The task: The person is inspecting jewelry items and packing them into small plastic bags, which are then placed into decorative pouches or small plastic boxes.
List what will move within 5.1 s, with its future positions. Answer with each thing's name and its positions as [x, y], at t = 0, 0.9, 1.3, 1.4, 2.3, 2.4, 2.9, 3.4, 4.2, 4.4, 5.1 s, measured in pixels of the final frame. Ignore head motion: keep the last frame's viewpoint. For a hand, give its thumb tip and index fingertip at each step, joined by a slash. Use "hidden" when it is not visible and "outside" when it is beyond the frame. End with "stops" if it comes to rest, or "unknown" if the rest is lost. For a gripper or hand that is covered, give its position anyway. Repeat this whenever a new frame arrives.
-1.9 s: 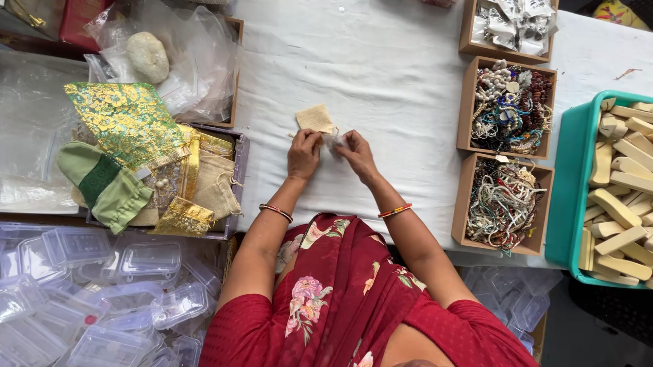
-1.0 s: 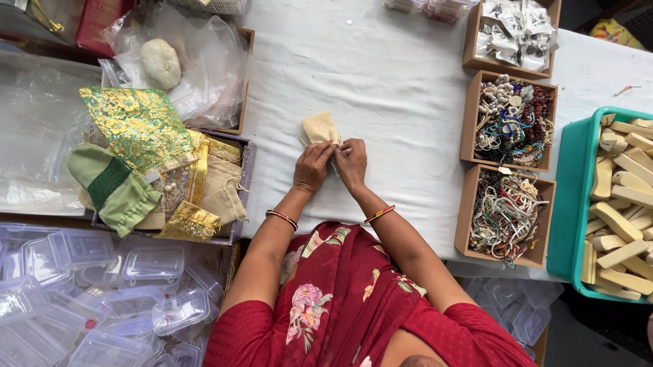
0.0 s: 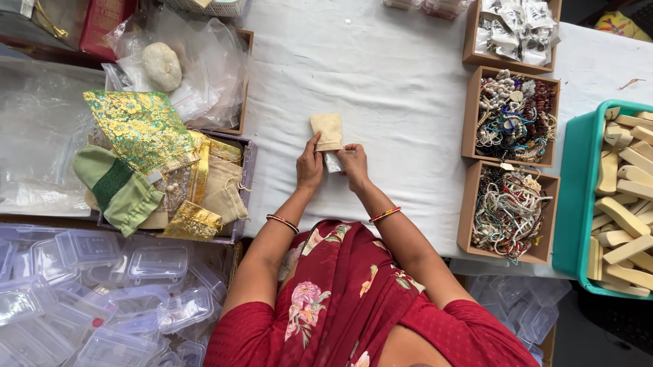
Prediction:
small beige drawstring pouch: [326, 131] [333, 134] [332, 133] [331, 131] [338, 129] [338, 128] [345, 123] [343, 122] [347, 123] [346, 126] [353, 124]
left hand: [317, 150]/[318, 131] [321, 153]/[317, 131] [322, 153]/[314, 127] [323, 153]/[314, 127] [331, 141]/[328, 123] [330, 140]/[331, 127] [329, 154]/[321, 135] [334, 144]/[335, 134] [344, 141]/[339, 131] [340, 139]/[339, 131] [344, 148]/[345, 133]
right hand: [337, 150]/[344, 148] [334, 154]/[346, 150] [335, 154]/[339, 152] [334, 151]/[337, 148] [340, 147]/[350, 142] [341, 145]/[351, 141] [344, 161]/[338, 152] [350, 145]/[351, 134] [352, 140]/[356, 130] [350, 141]/[357, 129] [348, 153]/[351, 138]

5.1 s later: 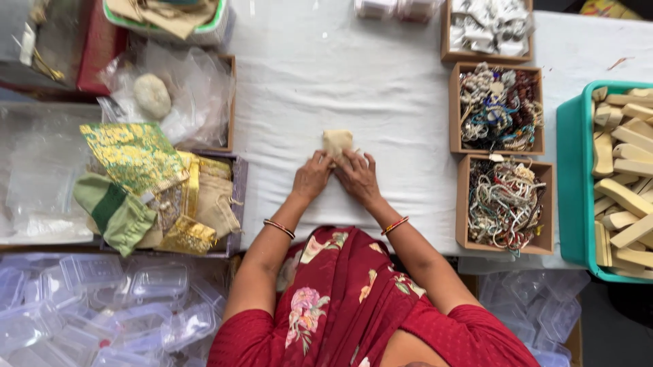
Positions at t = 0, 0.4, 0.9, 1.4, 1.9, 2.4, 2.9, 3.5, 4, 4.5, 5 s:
left hand: [333, 168]/[331, 154] [328, 171]/[321, 158] [320, 161]/[323, 159] [332, 161]/[330, 156] [331, 172]/[332, 157] [341, 160]/[342, 157] [343, 156]/[342, 155] [321, 171]/[318, 158] [325, 160]/[322, 155] [329, 167]/[328, 159] [336, 153]/[334, 152]
right hand: [337, 173]/[337, 158] [350, 172]/[352, 160] [353, 165]/[351, 167] [341, 163]/[340, 159] [341, 161]/[337, 155] [345, 158]/[347, 154] [347, 159]/[347, 151] [340, 161]/[340, 158] [337, 168]/[330, 162] [339, 166]/[332, 161] [339, 155]/[341, 149]

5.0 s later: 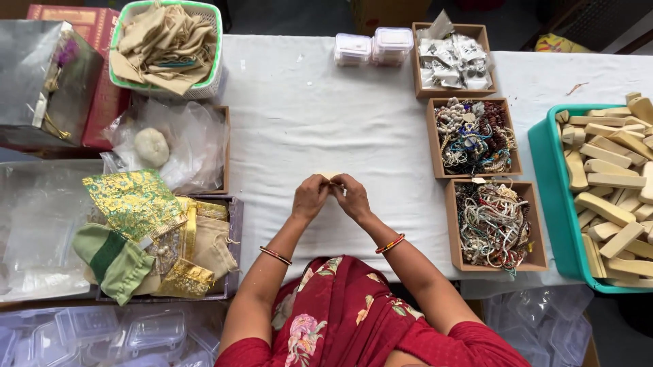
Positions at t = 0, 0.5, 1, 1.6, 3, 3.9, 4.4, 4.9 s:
small beige drawstring pouch: [329, 178] [330, 179] [328, 185] [332, 190] [317, 187] [320, 194] [327, 196] [324, 203]
left hand: [328, 185]/[326, 183] [330, 185]/[332, 184] [327, 187]/[327, 184] [332, 190]/[331, 188] [314, 203]/[315, 199] [313, 195]/[309, 182] [319, 198]/[313, 189] [315, 201]/[322, 202]
right hand: [331, 186]/[333, 180] [333, 184]/[333, 179] [333, 189]/[331, 184] [334, 188]/[337, 185] [330, 203]/[322, 195] [324, 198]/[328, 181] [331, 203]/[337, 184] [332, 202]/[325, 199]

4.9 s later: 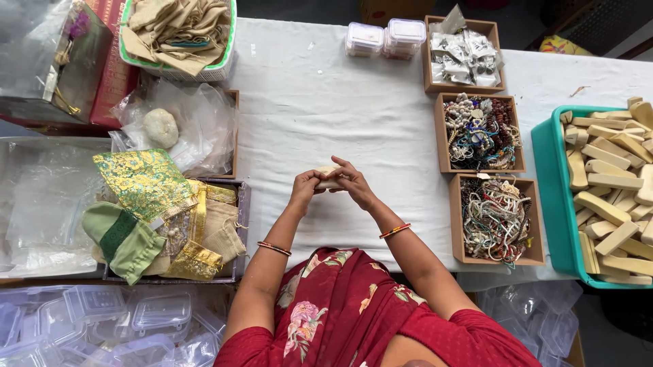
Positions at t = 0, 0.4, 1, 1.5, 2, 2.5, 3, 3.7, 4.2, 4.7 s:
small beige drawstring pouch: [328, 178] [332, 175] [340, 176] [335, 187] [331, 180] [336, 161] [339, 164] [343, 169] [344, 169] [353, 169]
clear plastic box with red sticker: hidden hidden hidden hidden hidden hidden hidden hidden [66, 307] outside
left hand: [318, 177]/[326, 178] [315, 167]/[329, 170] [334, 162]/[331, 172] [332, 176]/[331, 178] [293, 172]/[282, 177] [105, 301]/[34, 330] [84, 305]/[57, 317] [87, 298]/[16, 292] [89, 311]/[20, 317] [150, 257]/[68, 246]
right hand: [336, 177]/[329, 175] [334, 182]/[334, 171] [340, 175]/[341, 157] [346, 173]/[340, 167] [337, 175]/[332, 162] [342, 157]/[339, 153] [345, 159]/[342, 153] [349, 165]/[347, 159] [348, 163]/[346, 158] [361, 162]/[356, 160]

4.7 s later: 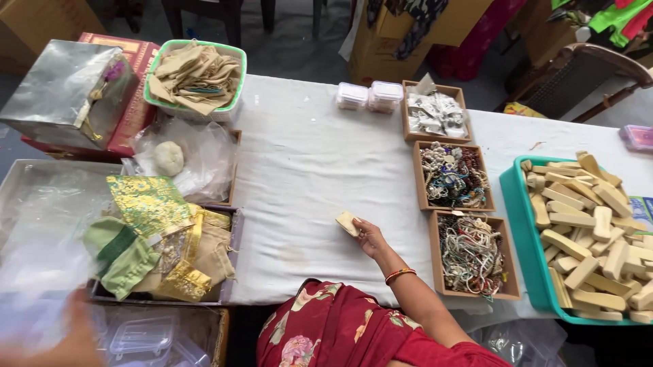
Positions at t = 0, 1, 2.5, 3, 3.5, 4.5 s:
small beige drawstring pouch: [348, 223] hidden [337, 245] [339, 243] hidden hidden
clear plastic box with red sticker: [36, 306] [335, 219] [335, 242] [340, 240] [340, 242] [353, 217]
left hand: [161, 293]/[97, 277] [328, 218]/[316, 202] [340, 260]/[322, 221] [339, 258]/[322, 219] [332, 258]/[332, 237] [337, 241]/[338, 220]
right hand: [355, 217]/[351, 215] [343, 211]/[345, 206] [342, 240]/[340, 237] [344, 240]/[355, 224] [346, 261]/[346, 240] [366, 221]/[364, 215]

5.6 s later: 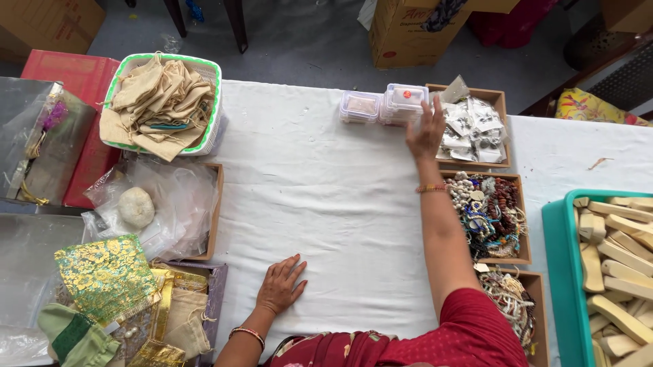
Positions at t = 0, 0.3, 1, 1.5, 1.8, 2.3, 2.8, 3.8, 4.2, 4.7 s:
thin pale beaded strand: hidden hidden hidden [510, 285] [507, 302] [441, 329] [324, 287] [319, 252] stops
left hand: [304, 281]/[303, 261] [305, 283]/[303, 264] [310, 333]/[313, 319] [283, 287]/[281, 264] [271, 284]/[276, 261] [300, 283]/[293, 262] [284, 290]/[272, 269] [265, 271]/[249, 251] [271, 276]/[254, 251] [272, 274]/[252, 251]
right hand: [407, 123]/[420, 105] [364, 222]/[367, 213] [438, 331]/[442, 338] [523, 286]/[524, 280] [509, 314]/[512, 308] [424, 320]/[424, 296] [391, 305]/[392, 288] [398, 241]/[394, 235] [293, 281]/[299, 248] [315, 264]/[326, 235]

